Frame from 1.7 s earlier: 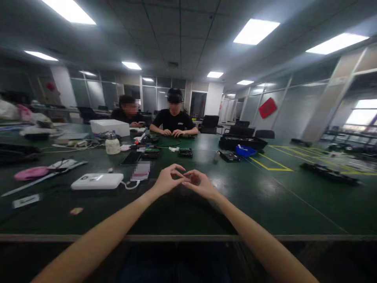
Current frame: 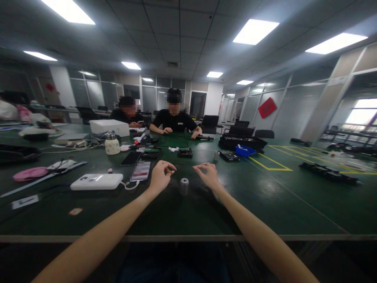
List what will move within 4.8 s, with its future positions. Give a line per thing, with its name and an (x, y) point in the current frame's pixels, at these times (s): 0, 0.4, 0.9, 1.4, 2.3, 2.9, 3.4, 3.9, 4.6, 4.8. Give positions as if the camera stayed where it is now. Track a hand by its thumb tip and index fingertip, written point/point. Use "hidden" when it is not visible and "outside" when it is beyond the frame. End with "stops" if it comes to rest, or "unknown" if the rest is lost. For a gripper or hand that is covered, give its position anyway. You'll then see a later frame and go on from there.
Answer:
left hand: (172, 172)/(175, 170) (173, 172)/(176, 173) (186, 176)/(183, 171) (186, 179)/(185, 172) (174, 172)/(173, 169) (188, 179)/(186, 172) (187, 182)/(187, 169) (186, 189)/(188, 170) stops
right hand: (195, 168)/(194, 168) (184, 178)/(184, 176) (188, 173)/(187, 179) (183, 191)/(183, 177) (182, 191)/(184, 183) (182, 191)/(185, 184) (189, 182)/(186, 176) (184, 178)/(184, 179) (187, 175)/(185, 175) (183, 182)/(181, 182)

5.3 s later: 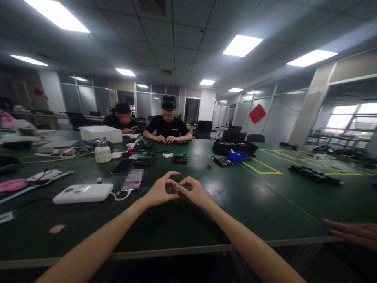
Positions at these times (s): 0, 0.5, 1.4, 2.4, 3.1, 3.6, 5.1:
left hand: (180, 197)/(180, 175) (181, 188)/(179, 175) (170, 178)/(168, 173) (180, 185)/(179, 176) (178, 180)/(179, 175) (176, 179)/(178, 174) (179, 185)/(178, 177)
right hand: (177, 187)/(178, 188) (185, 188)/(181, 182) (176, 200)/(179, 190) (176, 200)/(180, 189) (178, 189)/(180, 185) (178, 184)/(178, 185) (180, 186)/(179, 188)

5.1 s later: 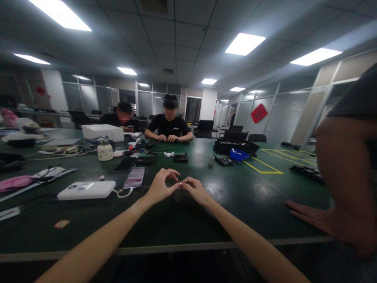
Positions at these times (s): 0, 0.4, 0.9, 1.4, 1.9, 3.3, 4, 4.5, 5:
left hand: (180, 183)/(180, 176) (181, 185)/(181, 175) (166, 182)/(167, 177) (179, 183)/(176, 175) (182, 185)/(178, 178) (164, 175)/(163, 183) (169, 179)/(170, 186) (175, 182)/(177, 181) (176, 183)/(178, 179)
right hand: (182, 184)/(181, 187) (178, 197)/(180, 186) (177, 197)/(179, 188) (176, 197)/(179, 188) (177, 196)/(179, 188) (190, 183)/(190, 182) (180, 184)/(177, 183) (179, 184)/(180, 186) (180, 186)/(179, 188)

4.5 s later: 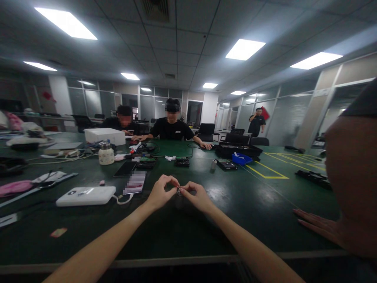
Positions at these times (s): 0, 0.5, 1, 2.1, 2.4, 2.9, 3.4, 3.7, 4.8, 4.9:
left hand: (176, 187)/(179, 187) (178, 189)/(179, 184) (174, 178)/(173, 177) (183, 192)/(182, 179) (173, 183)/(173, 175) (168, 184)/(169, 177) (173, 185)/(174, 179) (174, 185)/(175, 178) (171, 182)/(171, 178) (177, 181)/(175, 174)
right hand: (181, 190)/(181, 192) (182, 192)/(181, 194) (181, 203)/(179, 191) (185, 193)/(183, 183) (179, 190)/(178, 192) (191, 184)/(192, 184) (179, 190)/(177, 192) (181, 186)/(179, 189) (198, 178)/(200, 183) (198, 178)/(201, 183)

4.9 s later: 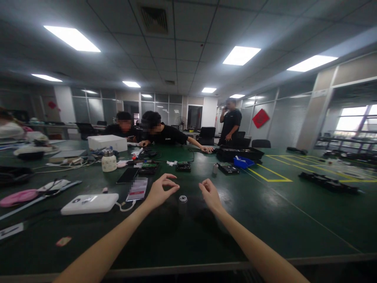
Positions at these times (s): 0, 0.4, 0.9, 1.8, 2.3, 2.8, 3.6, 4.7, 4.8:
left hand: (179, 187)/(177, 180) (185, 196)/(184, 186) (185, 196)/(184, 185) (166, 186)/(168, 182) (171, 193)/(175, 193) (173, 193)/(176, 193) (183, 196)/(182, 190) stops
right hand: (200, 183)/(203, 188) (199, 186)/(201, 190) (194, 187)/(196, 190) (194, 189)/(194, 187) (189, 187)/(187, 186) (182, 194)/(179, 193) (182, 203)/(183, 191) (180, 209)/(181, 199) (180, 209)/(181, 199)

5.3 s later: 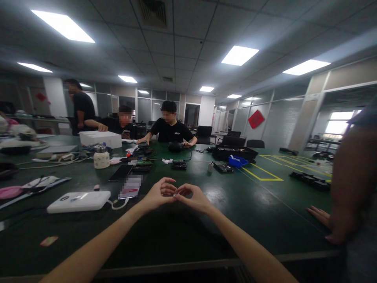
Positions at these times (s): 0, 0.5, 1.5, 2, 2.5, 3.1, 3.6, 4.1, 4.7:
left hand: (177, 199)/(174, 182) (165, 192)/(172, 192) (177, 194)/(176, 187) (164, 186)/(159, 184) (177, 192)/(171, 187) (178, 194)/(171, 192) (170, 187)/(169, 185) (167, 192)/(171, 188) (168, 193)/(171, 188)
right hand: (176, 196)/(176, 192) (189, 180)/(189, 181) (174, 207)/(178, 195) (174, 208)/(178, 199) (174, 208)/(178, 201) (174, 208)/(178, 201) (175, 195)/(175, 196) (188, 190)/(189, 190) (177, 193)/(175, 194)

